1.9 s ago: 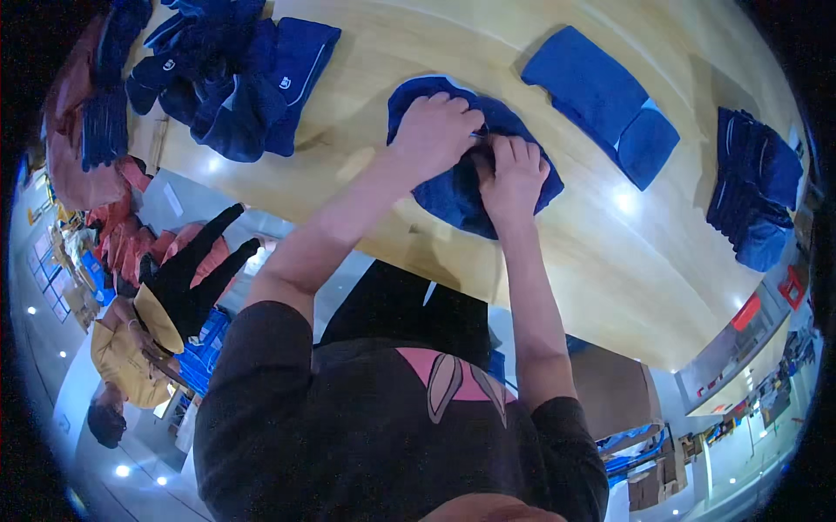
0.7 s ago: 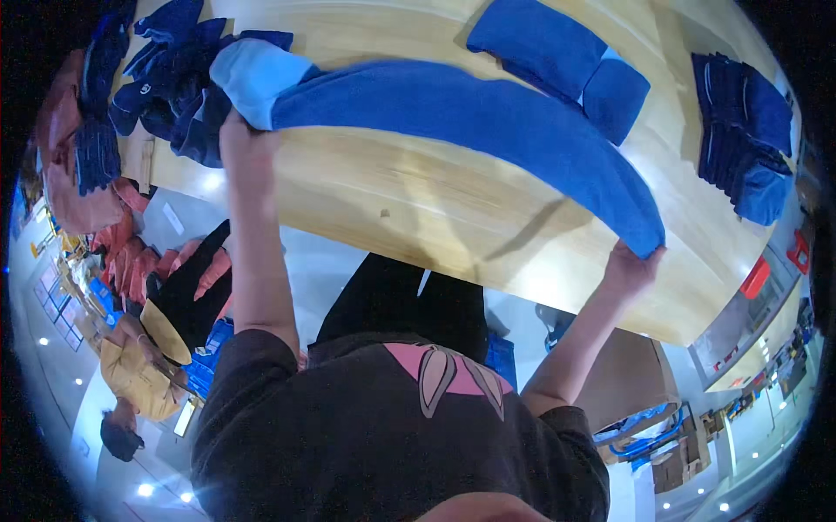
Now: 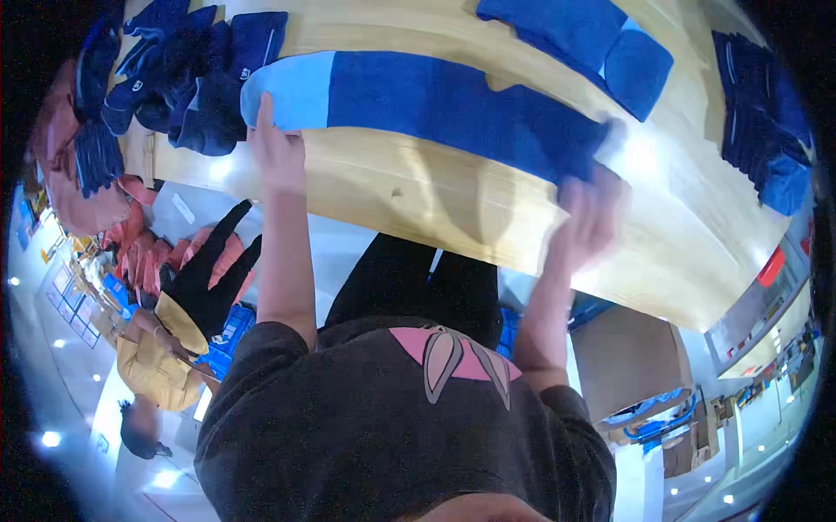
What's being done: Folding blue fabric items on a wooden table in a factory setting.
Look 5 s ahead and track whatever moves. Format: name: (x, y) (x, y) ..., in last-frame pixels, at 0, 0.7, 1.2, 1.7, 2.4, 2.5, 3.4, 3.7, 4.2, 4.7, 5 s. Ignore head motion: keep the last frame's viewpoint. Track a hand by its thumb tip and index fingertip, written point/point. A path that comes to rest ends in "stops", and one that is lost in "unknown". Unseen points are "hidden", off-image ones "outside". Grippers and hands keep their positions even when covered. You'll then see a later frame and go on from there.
navy fabric strip with wing logo and pale blue end: (451, 104) (492, 117) (505, 106) (586, 36) (578, 34) (578, 34) (578, 34) (578, 34) hidden hidden hidden
folded blue fabric strip with plain rounded flap: (209, 115) (209, 115) (209, 115) (209, 115) (202, 95) (209, 105) (473, 134) (492, 116) (594, 30) (553, 23) (553, 23)
folded navy fabric strip with badge logo: (256, 42) (256, 42) (256, 42) (256, 42) (256, 42) (256, 42) (256, 42) (256, 42) (256, 42) (256, 42) (231, 86)
left hand: (291, 110)/(274, 100) (515, 157)/(521, 126) (429, 74)/(412, 64) outside (223, 82)/(197, 82) (212, 121)/(201, 125) (402, 103)/(386, 98) (411, 76)/(403, 75) outside outside (281, 60)/(275, 47)
right hand: (565, 189)/(578, 172) (555, 181)/(560, 166) (567, 134)/(574, 133) (648, 78)/(663, 76) (611, 82)/(620, 64) (573, 87)/(579, 67) (588, 152)/(596, 151) (565, 137)/(569, 140) (650, 74)/(669, 75) (617, 60)/(633, 38) (580, 111)/(584, 89)

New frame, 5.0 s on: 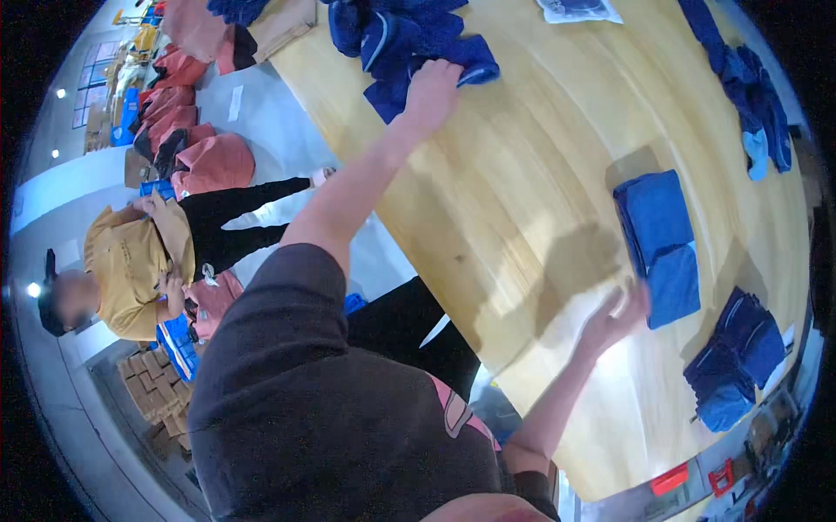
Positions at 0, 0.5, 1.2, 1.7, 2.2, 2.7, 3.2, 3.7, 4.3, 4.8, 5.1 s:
folded navy fabric strip with badge logo: (434, 76) (530, 223) (663, 238) (658, 263) stops
navy fabric strip with wing logo and light blue trim: hidden hidden hidden hidden (528, 215) (545, 278) (587, 343) (546, 281) (561, 321) (559, 316) (558, 311)
navy fabric strip with wing logo and light blue trim: hidden hidden hidden (378, 35) (490, 168) (493, 175) (496, 135) stops
left hand: (455, 86)/(461, 73) (501, 187)/(485, 149) (666, 176)/(664, 154) (382, 53)/(369, 40) (491, 207)/(499, 182) (488, 128)/(499, 115) (540, 269)/(569, 226) (532, 244)/(540, 227) (519, 321)/(544, 305) (563, 365)/(582, 338) (585, 372)/(588, 358)
right hand: (618, 291)/(631, 280) (561, 263)/(568, 260) (684, 294)/(709, 307) (655, 261)/(675, 250) (556, 279)/(568, 260) (548, 318)/(559, 319) (558, 377)/(574, 376) (571, 360)/(586, 351) (582, 381)/(588, 368) (592, 377)/(594, 361) (578, 366)/(582, 359)

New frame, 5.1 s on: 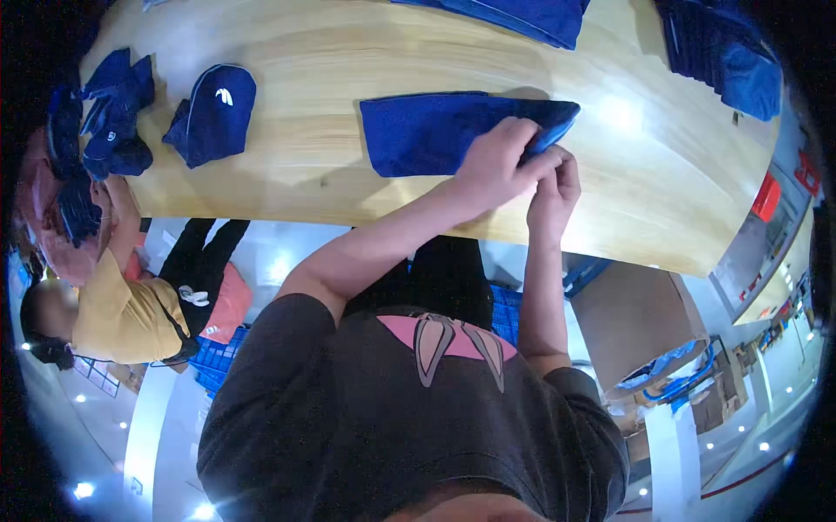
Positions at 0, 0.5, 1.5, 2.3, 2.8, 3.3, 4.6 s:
navy fabric strip with wing logo and light blue trim: (460, 133) (440, 130) (396, 117) (424, 118) (414, 112) (369, 115) (439, 138)
left hand: (546, 163)/(536, 146) (265, 119)/(276, 99) (293, 162)/(282, 146) (395, 118)/(382, 88) (449, 148)/(449, 121) (226, 129)/(229, 109) (376, 146)/(358, 138)
right hand: (543, 162)/(543, 151) (594, 170)/(594, 158) (452, 171)/(452, 146) (501, 148)/(503, 128) (456, 154)/(453, 137) (389, 143)/(401, 121) (465, 156)/(478, 140)

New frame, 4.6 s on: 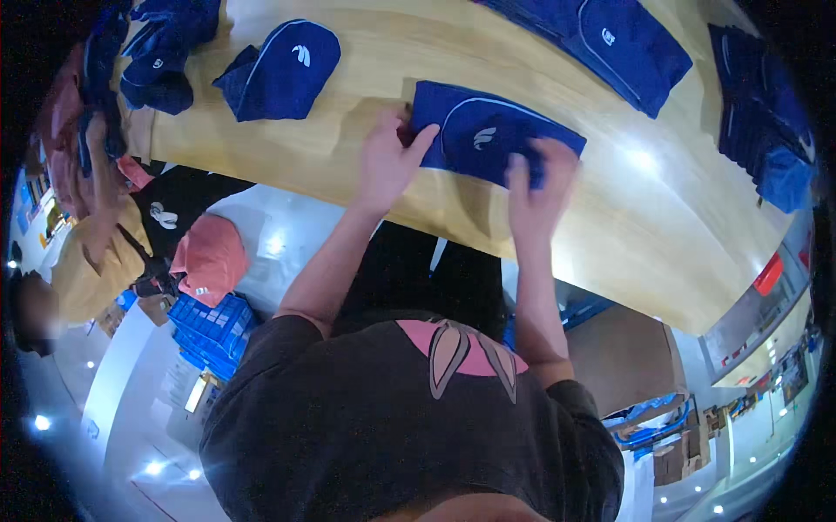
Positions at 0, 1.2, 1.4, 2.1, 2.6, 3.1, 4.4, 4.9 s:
navy fabric strip with wing logo and light blue trim: (494, 136) outside stops
navy fabric strip with wing logo and light blue trim: (281, 72) (267, 65) (268, 72) (434, 101) (442, 102) (403, 94) (409, 62) (425, 69)
left hand: (423, 128)/(405, 117) (291, 40)/(268, 27) (297, 76)/(274, 72) (338, 118)/(342, 86) (413, 133)/(424, 103) (274, 59)/(262, 47) (336, 69)/(332, 57) (367, 66)/(353, 59)
right hand: (515, 160)/(531, 148) (636, 135)/(635, 130) (547, 128)/(541, 123) (526, 143)/(532, 134) (533, 152)/(541, 139) (594, 174)/(591, 174) (477, 104)/(495, 93) (481, 95)/(516, 83)

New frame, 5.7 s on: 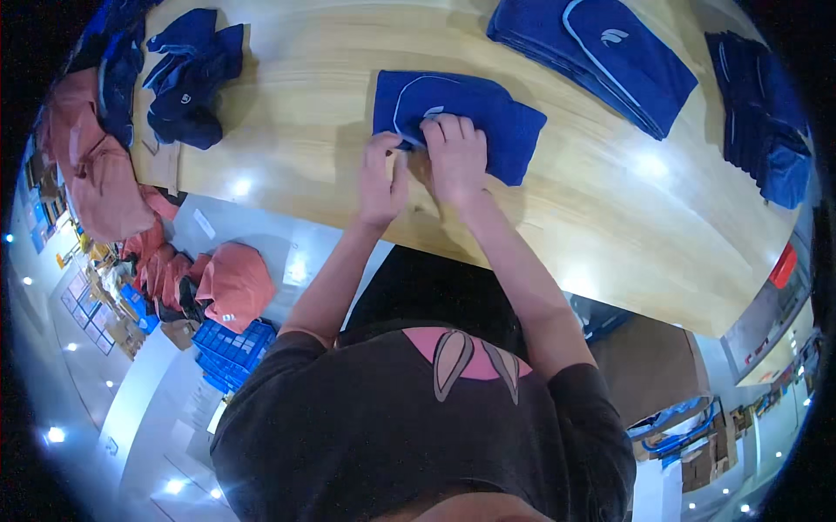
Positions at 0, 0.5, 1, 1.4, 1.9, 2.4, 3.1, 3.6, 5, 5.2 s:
navy fabric strip with wing logo and light blue trim: (457, 124) (460, 121) (500, 134) (501, 138) (470, 128) (463, 130) (607, 47) (592, 51) stops
navy fabric strip with badge logo and pale blue end: (184, 108) (184, 108) (184, 108) (184, 108) (184, 108) (184, 108) (184, 108) (184, 108) (335, 130) (369, 123)
left hand: (399, 157)/(399, 140) (401, 147)/(403, 136) (463, 147)/(456, 130) (482, 170)/(478, 153) (387, 127)/(369, 110) (410, 121)/(394, 113) (535, 3)/outside (570, 7)/outside (346, 136)/(349, 121) (312, 127)/(319, 118)
right hand: (428, 149)/(427, 129) (428, 139)/(424, 130) (643, 176)/(633, 144) (645, 193)/(638, 163) (422, 170)/(426, 136) (520, 147)/(536, 138) (677, 102)/(693, 102) (625, 66)/(645, 41) (448, 144)/(452, 141) (530, 155)/(529, 154)

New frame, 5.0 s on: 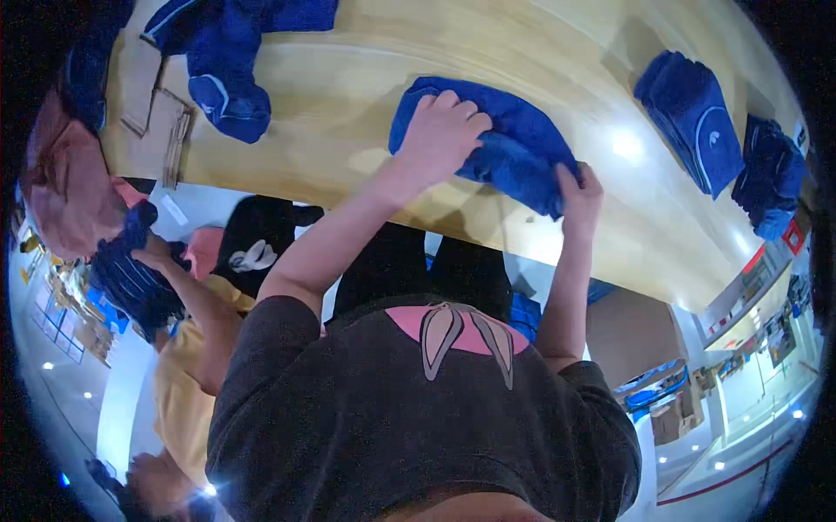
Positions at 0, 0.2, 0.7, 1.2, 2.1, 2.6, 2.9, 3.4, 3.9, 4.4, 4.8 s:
navy fabric strip with badge logo and pale blue end: (490, 141) (496, 131) (475, 127) (540, 144) (540, 154) (552, 156) (547, 179) (495, 121) (551, 144) (538, 140) (542, 146)
left hand: (473, 141)/(480, 125) (437, 123)/(451, 115) (507, 163)/(508, 148) (301, 96)/(306, 90) (350, 93)/(340, 89) (345, 106)/(342, 97) (284, 126)/(285, 109) (310, 103)/(312, 92) (322, 99)/(315, 102) (478, 134)/(466, 119) (560, 167)/(559, 152)
right hand: (567, 169)/(565, 164) (618, 186)/(615, 183) (549, 174)/(543, 152) (637, 215)/(640, 206) (664, 227)/(657, 219) (665, 214)/(652, 222) (679, 250)/(674, 246) (667, 217)/(662, 216) (674, 234)/(672, 238) (531, 182)/(535, 166) (596, 193)/(596, 185)

